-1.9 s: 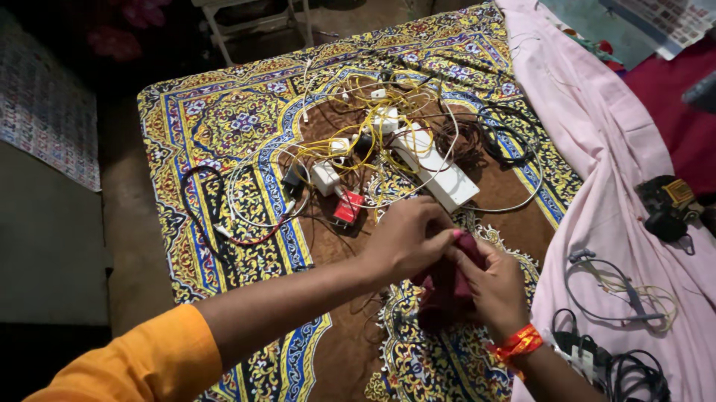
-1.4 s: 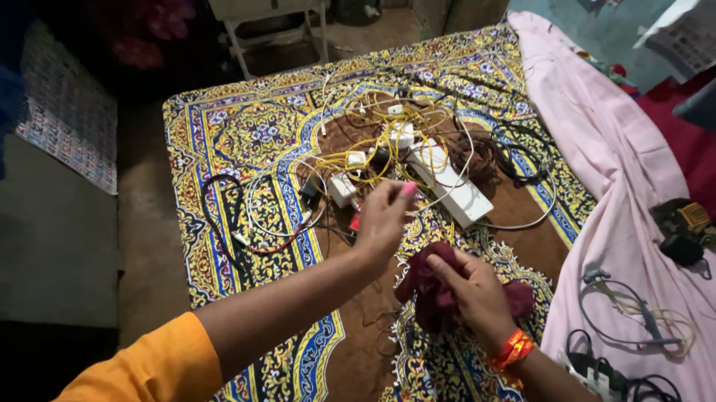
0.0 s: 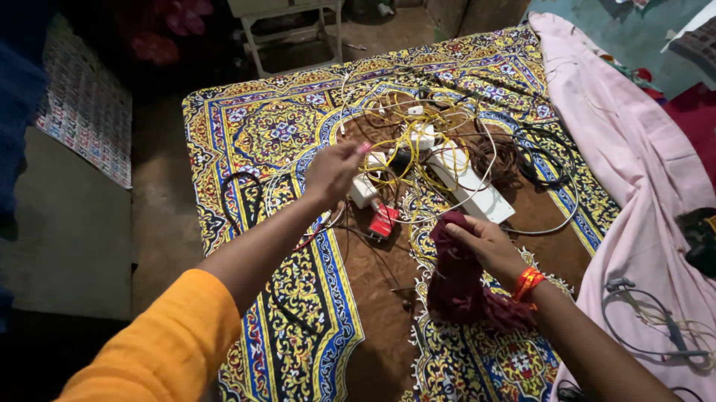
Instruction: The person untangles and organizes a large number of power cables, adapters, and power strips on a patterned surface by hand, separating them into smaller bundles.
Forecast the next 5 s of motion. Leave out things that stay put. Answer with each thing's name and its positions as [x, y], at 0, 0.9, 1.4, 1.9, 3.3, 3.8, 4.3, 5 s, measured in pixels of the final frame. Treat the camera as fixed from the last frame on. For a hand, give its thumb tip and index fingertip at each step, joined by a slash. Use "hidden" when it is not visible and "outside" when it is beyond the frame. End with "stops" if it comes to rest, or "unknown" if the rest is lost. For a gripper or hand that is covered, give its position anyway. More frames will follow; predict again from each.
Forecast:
maroon cloth: [461, 279] [457, 284] [460, 294] [455, 288] [538, 304] [513, 310] [544, 318] [524, 300]
thin black earphone cable: [403, 190] [431, 235] [412, 223] [419, 251] [381, 278] [364, 325] [405, 315] [470, 274]
left hand: [364, 144]/[360, 159] [425, 246]/[422, 239] [369, 210]/[368, 200] [417, 221]/[403, 242] [359, 246]/[344, 267] [336, 355]/[326, 320] [430, 339]/[413, 310] [491, 268]/[480, 270]
right hand: [451, 229]/[439, 226] [447, 243]/[432, 241] [451, 252]/[438, 255] [440, 254]/[435, 244] [574, 247]/[555, 257] [507, 314]/[533, 292] [574, 293]/[571, 298] [524, 304]/[521, 282]

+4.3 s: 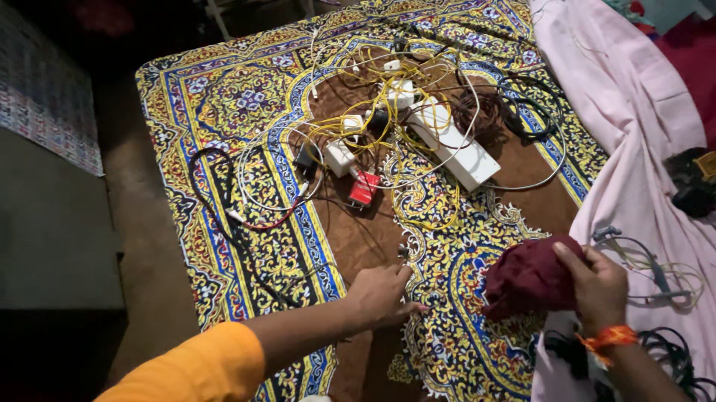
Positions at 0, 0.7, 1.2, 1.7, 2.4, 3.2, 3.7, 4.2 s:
maroon cloth: [533, 277] [511, 261] [474, 274] [515, 283] [497, 285] [500, 294] stops
thin black earphone cable: [392, 285] [455, 239] [432, 250] [395, 287] [426, 248] [418, 255] [422, 278] [425, 253]
left hand: [418, 307]/[400, 280] [476, 231]/[466, 234] [449, 235]/[438, 239] [404, 283]/[411, 288] [442, 258]/[439, 247] [431, 230]/[428, 227] [457, 269]/[460, 243] [428, 248]/[433, 247]
right hand: [563, 250]/[560, 255] [511, 265]/[508, 243] [477, 273]/[471, 261] [558, 262]/[552, 261] [498, 270]/[498, 256] [481, 278]/[466, 285] [491, 277]/[473, 283] [489, 277]/[470, 284]

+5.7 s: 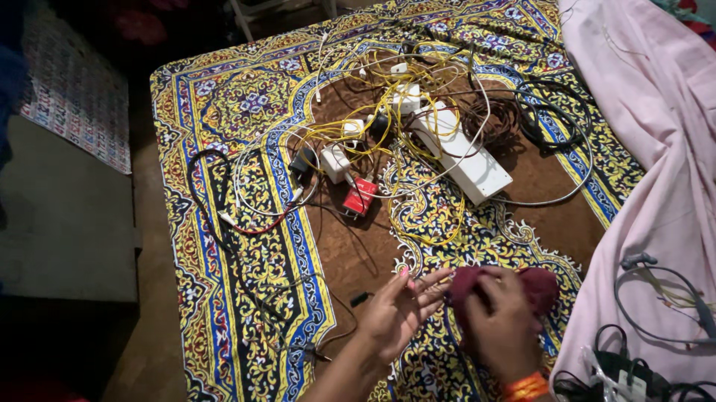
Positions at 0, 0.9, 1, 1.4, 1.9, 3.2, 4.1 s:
maroon cloth: [492, 301] [495, 311] [495, 312] [482, 317] [479, 317] [516, 304] [483, 287]
thin black earphone cable: [392, 293] [405, 299] [405, 300] [411, 301] [410, 306] [347, 284] [343, 264]
left hand: [403, 270]/[411, 289] [393, 277]/[404, 295] [390, 278]/[401, 294] [394, 285]/[415, 291] [399, 284]/[405, 300] [351, 225]/[350, 246] [327, 255]/[321, 273]
right hand: [473, 298]/[475, 282] [459, 313]/[455, 307] [463, 313]/[457, 298] [472, 304]/[460, 289] [479, 300]/[465, 287] [539, 284]/[551, 261] [371, 266]/[370, 272]

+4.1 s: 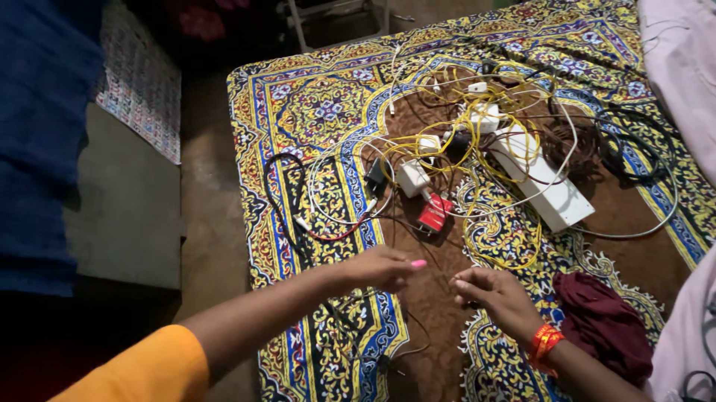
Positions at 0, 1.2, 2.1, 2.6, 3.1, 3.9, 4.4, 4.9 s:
thin black earphone cable: [431, 279] [423, 287] [454, 273] [447, 287] [438, 270] [435, 269] [424, 262] [410, 253]
left hand: [420, 270]/[410, 286] [364, 274]/[367, 259] [437, 260]/[432, 255] [443, 263]/[442, 282] [429, 252]/[426, 255] [422, 237]/[423, 254] [393, 211]/[407, 221] [350, 193]/[364, 199]
right hand: [458, 284]/[453, 289] [482, 299]/[477, 307] [474, 282]/[474, 299] [447, 272]/[430, 280] [443, 270]/[430, 283] [446, 270]/[440, 278] [429, 283]/[413, 284] [432, 297]/[418, 306]

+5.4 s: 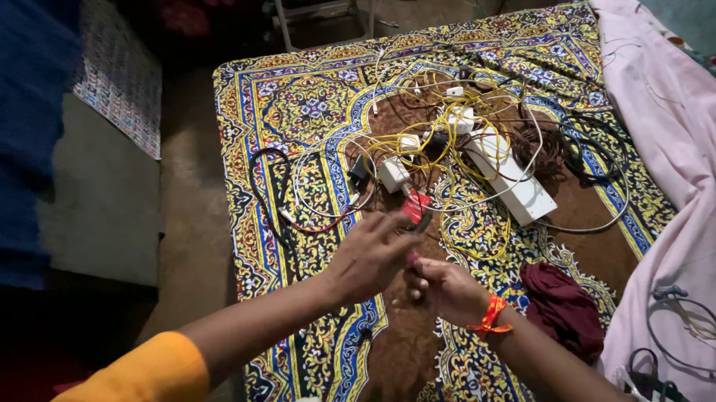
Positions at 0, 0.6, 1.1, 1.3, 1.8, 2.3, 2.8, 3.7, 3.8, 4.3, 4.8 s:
thin black earphone cable: [412, 266] [410, 261] [424, 276] [413, 275] [429, 260] [455, 213] [438, 207] [431, 209] [430, 207] [403, 208] [397, 218]
left hand: [411, 258]/[406, 242] [393, 264]/[385, 252] [393, 268]/[428, 251] [396, 269]/[401, 268] [423, 261]/[414, 263] [400, 218]/[388, 238] [396, 170]/[393, 192] [397, 124]/[398, 153] [390, 108]/[404, 136] [378, 97]/[388, 116] [411, 136]/[402, 161]
right hand: [421, 263]/[410, 269] [422, 263]/[406, 274] [425, 284]/[410, 281] [428, 288]/[412, 286] [442, 259]/[433, 260] [546, 203]/[534, 202] [498, 232]/[488, 229] [480, 246]/[474, 242] [463, 251]/[454, 249] [409, 259]/[399, 248] [399, 278]/[408, 246]

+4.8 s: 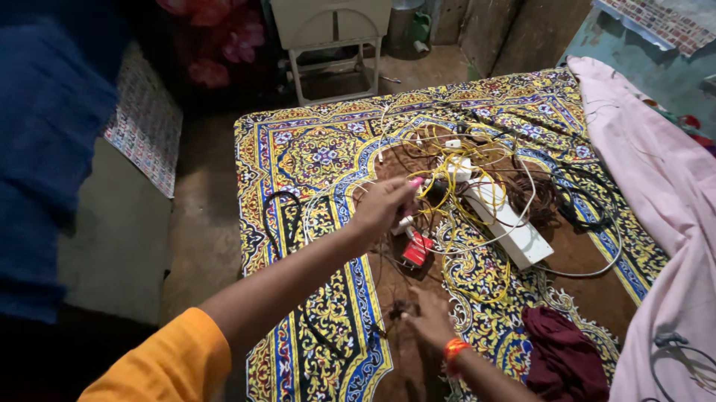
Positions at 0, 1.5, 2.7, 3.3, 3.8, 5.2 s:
thin black earphone cable: [403, 257] [416, 215] [446, 250] [419, 253] [412, 254] [447, 258]
left hand: [416, 182]/[408, 204] [361, 221]/[368, 231] [449, 255]/[453, 291] [408, 241]/[419, 243] [396, 233]/[413, 240] [469, 261]/[469, 270]
right hand: [403, 317]/[412, 286] [499, 200]/[486, 215] [501, 191]/[487, 208] [466, 227]/[456, 247] [432, 264]/[432, 272] [452, 239]/[451, 256]

